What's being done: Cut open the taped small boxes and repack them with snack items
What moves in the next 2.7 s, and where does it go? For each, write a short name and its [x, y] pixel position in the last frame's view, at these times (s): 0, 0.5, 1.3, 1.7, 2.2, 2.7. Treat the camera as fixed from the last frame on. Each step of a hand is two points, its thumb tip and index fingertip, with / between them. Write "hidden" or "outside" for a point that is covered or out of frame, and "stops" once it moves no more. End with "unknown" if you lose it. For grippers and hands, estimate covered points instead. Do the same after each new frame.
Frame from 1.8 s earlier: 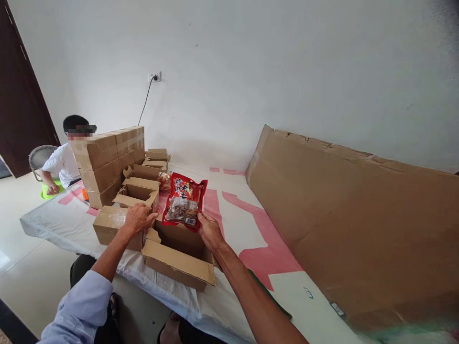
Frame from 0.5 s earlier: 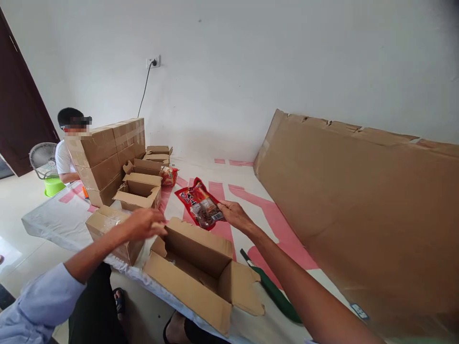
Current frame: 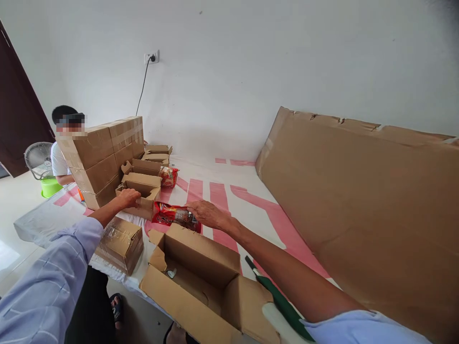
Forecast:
red snack bag: [176, 216] [159, 210] [148, 198] stops
open cardboard box: [140, 195] [144, 183] [145, 178] [144, 178] [141, 178] [140, 177]
left hand: [137, 209]/[138, 202] [145, 196]/[144, 192] [144, 198]/[148, 187] [141, 193]/[145, 186] [137, 195]/[142, 185] [138, 193]/[138, 189]
right hand: [189, 207]/[186, 215] [169, 203]/[166, 207] [152, 200]/[155, 196] [166, 197]/[164, 194] [205, 258]/[199, 247] [211, 249]/[205, 240]

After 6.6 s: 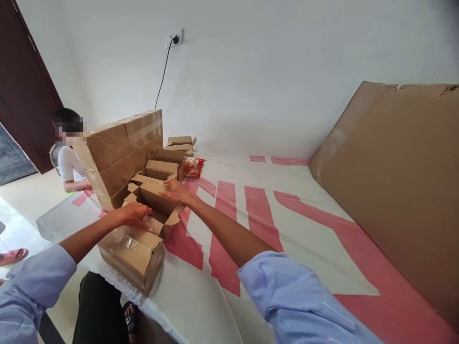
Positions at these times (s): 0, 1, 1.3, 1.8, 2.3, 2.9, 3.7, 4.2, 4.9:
open cardboard box: [153, 204] [156, 199] [157, 200] [155, 202] [158, 196] [153, 205] [144, 216] stops
small taped cardboard box: [132, 256] [132, 256] [132, 256] [132, 256] [132, 256] [132, 256] [173, 278] [195, 285] [202, 291]
green-handled knife: outside outside outside outside outside outside outside outside [265, 298]
left hand: [148, 229]/[150, 217] [154, 206]/[156, 201] [154, 207]/[156, 202] [146, 209]/[150, 208] [151, 204]/[154, 202] [142, 218]/[148, 202] [139, 255]/[144, 246] [152, 264]/[158, 254] [159, 275]/[159, 266]
right hand: [161, 193]/[163, 188] [217, 266]/[213, 263] [217, 267]/[213, 264] [178, 239]/[178, 229] [167, 221]/[174, 208] [171, 231]/[178, 217] [215, 291]/[205, 263] [277, 316]/[267, 292] [268, 307]/[255, 302]

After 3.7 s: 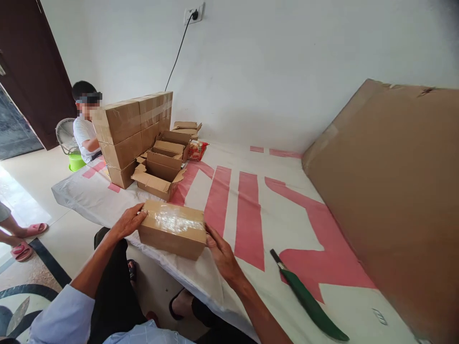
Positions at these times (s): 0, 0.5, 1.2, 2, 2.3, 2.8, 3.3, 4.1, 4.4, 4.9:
small taped cardboard box: [172, 229] [189, 233] [194, 235] [194, 239] [195, 239] [194, 239] [195, 239] [196, 239] [200, 244] [195, 239]
green-handled knife: [307, 297] [307, 297] [240, 235] [207, 222] [202, 218] [195, 215] [187, 214] [193, 217] [197, 220] [199, 219]
left hand: [147, 210]/[149, 206] [158, 216]/[162, 210] [163, 223]/[163, 217] [166, 224]/[172, 215] [166, 226]/[173, 216] [167, 224]/[173, 216] [167, 225]/[175, 215] [168, 223]/[174, 216] [171, 227]/[176, 222] [172, 223]/[182, 217]
right hand: [204, 234]/[198, 219] [246, 248]/[242, 238] [241, 241]/[232, 243] [214, 222]/[208, 231] [207, 218]/[204, 230] [202, 214]/[204, 228] [195, 212]/[203, 226] [200, 214]/[209, 228] [200, 216]/[208, 230] [210, 219]/[217, 232]

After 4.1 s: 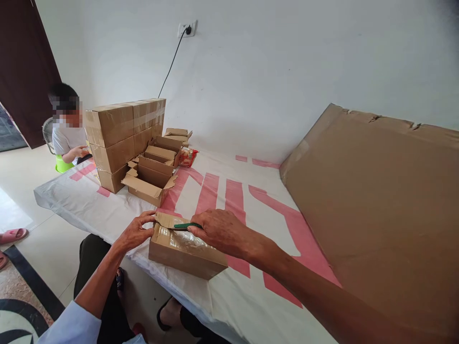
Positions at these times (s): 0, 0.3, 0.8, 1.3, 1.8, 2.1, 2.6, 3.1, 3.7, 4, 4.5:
small taped cardboard box: [186, 248] [190, 253] [187, 249] [193, 251] [197, 253] [201, 254] [199, 255] [194, 242] [194, 247] [193, 242] [193, 248]
green-handled knife: [185, 226] [189, 229] [190, 228] [201, 233] [212, 237] [226, 243] [274, 251] [303, 246] [304, 299] stops
left hand: [159, 232]/[165, 224] [162, 236]/[167, 231] [164, 232]/[173, 225] [167, 232]/[176, 224] [168, 237]/[178, 226] [169, 239]/[181, 229] [169, 236]/[181, 226] [165, 233]/[174, 214] [165, 256]/[169, 211] [168, 258]/[170, 211] [166, 233]/[166, 212]
right hand: [192, 224]/[200, 238] [192, 226]/[199, 239] [201, 229]/[208, 242] [212, 235]/[219, 247] [221, 237]/[224, 249] [235, 245]/[237, 258] [291, 253]/[286, 269] [297, 256]/[288, 252] [216, 259]/[213, 242] [220, 271]/[213, 260] [201, 255]/[199, 248]

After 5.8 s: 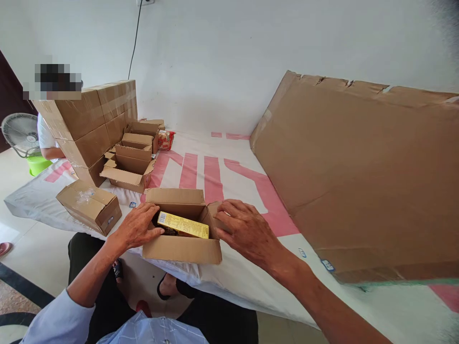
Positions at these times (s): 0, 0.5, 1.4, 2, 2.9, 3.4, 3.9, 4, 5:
yellow snack box: [183, 226] [179, 227] [178, 223] [175, 185] [177, 170] [172, 169] [172, 168] [172, 169] [231, 181]
left hand: [162, 230]/[164, 212] [163, 233]/[164, 213] [164, 230]/[165, 211] [166, 192]/[160, 184] [171, 182]/[169, 179] [166, 180]/[165, 176] [166, 179]/[165, 176] [167, 179]/[165, 175] [143, 171]/[135, 177]
right hand: [215, 223]/[214, 226] [196, 232]/[195, 226] [190, 220]/[181, 210] [199, 188]/[193, 176] [186, 172]/[180, 170] [180, 171]/[174, 172] [179, 171]/[174, 173] [178, 172]/[174, 174] [229, 194]/[225, 191]

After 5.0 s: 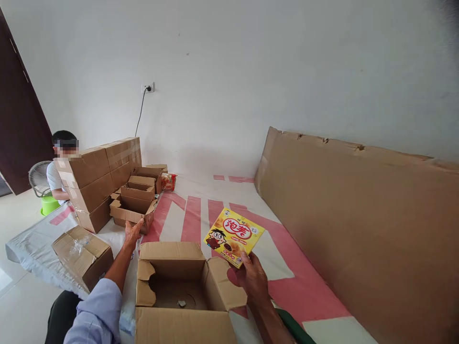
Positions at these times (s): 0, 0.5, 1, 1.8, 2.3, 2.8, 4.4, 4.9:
open cardboard box: [133, 207] [145, 194] [148, 190] stops
small taped cardboard box: [183, 291] [183, 291] [183, 291] [165, 260] [137, 217] [140, 207] [133, 212] [133, 212]
green-handled knife: [293, 327] [293, 327] [293, 327] [293, 327] [293, 327] hidden [309, 336] [224, 278]
yellow snack box: [234, 238] [234, 240] [235, 241] [163, 213] hidden hidden hidden hidden
small taped cardboard box: [82, 256] [82, 256] [82, 256] [82, 256] [82, 256] [82, 256] [87, 260] [155, 286]
left hand: [145, 217]/[137, 222] [155, 200]/[146, 203] [160, 197]/[152, 201] [135, 261]/[139, 266] [117, 223]/[120, 226] [125, 214]/[128, 215] [75, 236]/[74, 240] [129, 269]/[127, 263]

